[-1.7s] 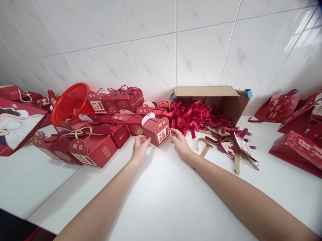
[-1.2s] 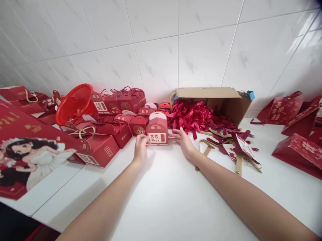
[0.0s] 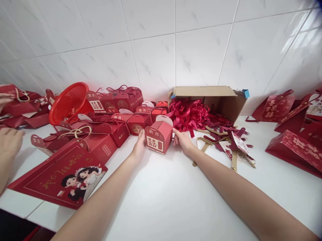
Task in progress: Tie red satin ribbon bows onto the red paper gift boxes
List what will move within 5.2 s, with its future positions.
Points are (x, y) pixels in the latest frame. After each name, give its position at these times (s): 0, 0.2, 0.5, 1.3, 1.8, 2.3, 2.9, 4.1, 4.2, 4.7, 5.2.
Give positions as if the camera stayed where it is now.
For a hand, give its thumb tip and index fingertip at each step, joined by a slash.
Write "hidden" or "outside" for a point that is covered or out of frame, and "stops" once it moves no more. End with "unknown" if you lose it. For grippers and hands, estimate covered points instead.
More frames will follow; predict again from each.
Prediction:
small red double-happiness gift box: (159, 136) (167, 135) (158, 129) (155, 124) stops
red gift bag with wedding couple picture: (65, 175) (65, 175) (65, 175) (65, 175) (65, 175) (65, 175) (65, 175) (65, 175) (65, 175) (105, 170) (132, 167)
gold handle strap: (203, 149) (203, 149) (203, 149) (201, 153) (186, 151) (172, 157) (172, 162) (174, 152) (175, 153) (175, 150) (162, 172)
left hand: (146, 131)/(153, 135) (160, 143)/(159, 145) (154, 141)/(150, 139) (163, 149)/(165, 139) (163, 143)/(161, 137) (173, 151)/(175, 153) (172, 152)/(175, 151) (172, 154)/(170, 159) (174, 157)/(170, 161) unknown
right hand: (174, 128)/(174, 139) (178, 125)/(172, 130) (170, 136)/(171, 127) (205, 141)/(206, 140) (187, 144)/(178, 147) (175, 158)/(176, 164) (176, 156)/(175, 157) (174, 159)/(171, 162) (175, 159)/(172, 162) (172, 163)/(169, 166) (167, 171)/(170, 171)

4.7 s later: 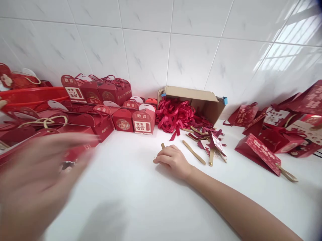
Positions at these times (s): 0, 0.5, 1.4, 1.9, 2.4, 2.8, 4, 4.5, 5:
red gift bag with wedding couple picture: (86, 167) (116, 163) (129, 176) (130, 180) (135, 179) (136, 182) (188, 148) (194, 147) (167, 186)
gold handle strap: (163, 147) (154, 163) (154, 178) (155, 178) (153, 175) (159, 174) (158, 155) (147, 152) (120, 180)
right hand: (159, 159)/(156, 162) (155, 165)/(158, 166) (156, 169)/(160, 167) (154, 168)/(158, 166) (153, 165)/(156, 163) (158, 159)/(166, 151) (175, 147)/(188, 143) (182, 144)/(195, 141) (163, 197)/(173, 192)

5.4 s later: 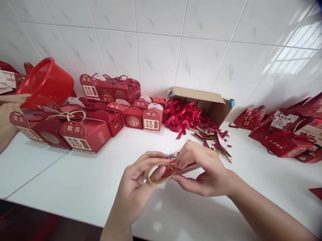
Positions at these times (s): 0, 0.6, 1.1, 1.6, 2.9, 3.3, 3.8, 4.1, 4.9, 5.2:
red gift bag with wedding couple picture: (179, 166) (171, 164) (166, 160) (158, 164) (175, 173) (181, 172) (230, 103) (256, 116) (251, 124) (251, 124)
gold handle strap: (153, 175) (153, 173) (153, 200) (154, 197) (158, 152) (163, 147) (266, 86) (283, 102) (261, 111) (261, 111)
gold handle strap: (194, 154) (194, 154) (194, 154) (194, 154) (194, 154) (194, 154) (194, 154) (194, 154) (194, 154) (196, 139)
left hand: (166, 170)/(172, 165) (164, 168)/(173, 166) (165, 186)/(173, 185) (161, 179)/(158, 165) (163, 158)/(154, 149) (164, 154)/(151, 140) (149, 147)/(137, 140) (149, 148)/(141, 141) (146, 149)/(144, 142) (149, 149)/(143, 142)
right hand: (175, 177)/(183, 174) (175, 175)/(181, 172) (182, 178)/(186, 188) (181, 179)/(187, 189) (169, 159)/(171, 160) (174, 166)/(173, 158) (241, 104)/(242, 103) (265, 113)/(259, 112) (198, 137)/(196, 135) (190, 141)/(187, 138)

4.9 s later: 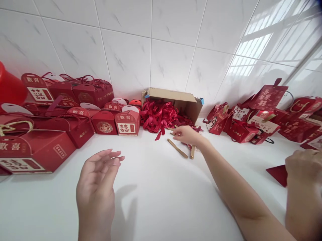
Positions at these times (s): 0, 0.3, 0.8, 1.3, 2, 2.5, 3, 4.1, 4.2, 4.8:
gold handle strap: (177, 149) (169, 139) (130, 172) (122, 188) (128, 189) (134, 192) (136, 195) (136, 192) (135, 192) hidden
left hand: (114, 160)/(111, 152) (116, 158)/(110, 152) (133, 161)/(130, 158) (136, 164)/(132, 168) (135, 165)/(139, 164) (137, 174)/(142, 173) (139, 183)/(140, 186) (134, 181)/(135, 185) (134, 179)/(135, 183) (138, 174)/(135, 172)
right hand: (174, 137)/(173, 135) (168, 142)/(166, 139) (137, 160)/(136, 160) (136, 171)/(133, 167) (138, 171)/(137, 168) (141, 178)/(138, 176) (142, 189)/(138, 189) (138, 186)/(134, 187) (137, 184)/(134, 185) (140, 168)/(138, 169)

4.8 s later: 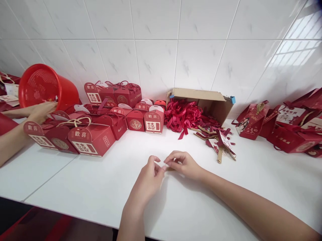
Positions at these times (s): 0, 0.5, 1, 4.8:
red gift box with rounded flaps: (92, 139) (92, 139) (92, 139) (169, 158)
left hand: (165, 166)/(163, 165) (172, 171)/(167, 169) (171, 171)/(166, 165) (160, 169)/(159, 152)
right hand: (167, 162)/(165, 162) (185, 142)/(186, 131) (174, 161)/(168, 150) unknown

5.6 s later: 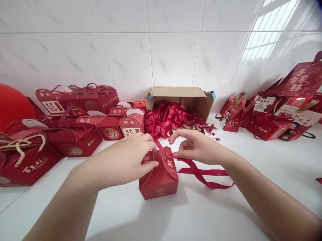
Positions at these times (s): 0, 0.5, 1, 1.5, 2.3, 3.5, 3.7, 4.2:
red gift box with rounded flaps: (158, 174) (157, 176) (157, 173) (158, 174) (161, 179) (159, 187) (161, 187) (161, 182)
red satin ribbon: (201, 174) (198, 175) (185, 170) (215, 136) (174, 177) (170, 186) (173, 187) (170, 171)
right hand: (175, 157)/(172, 147) (174, 161)/(169, 152) (172, 149)/(166, 151) (272, 87)/(276, 90) (163, 154)/(169, 160) (160, 167)/(167, 172) (162, 169)/(168, 173) (161, 151)/(161, 147)

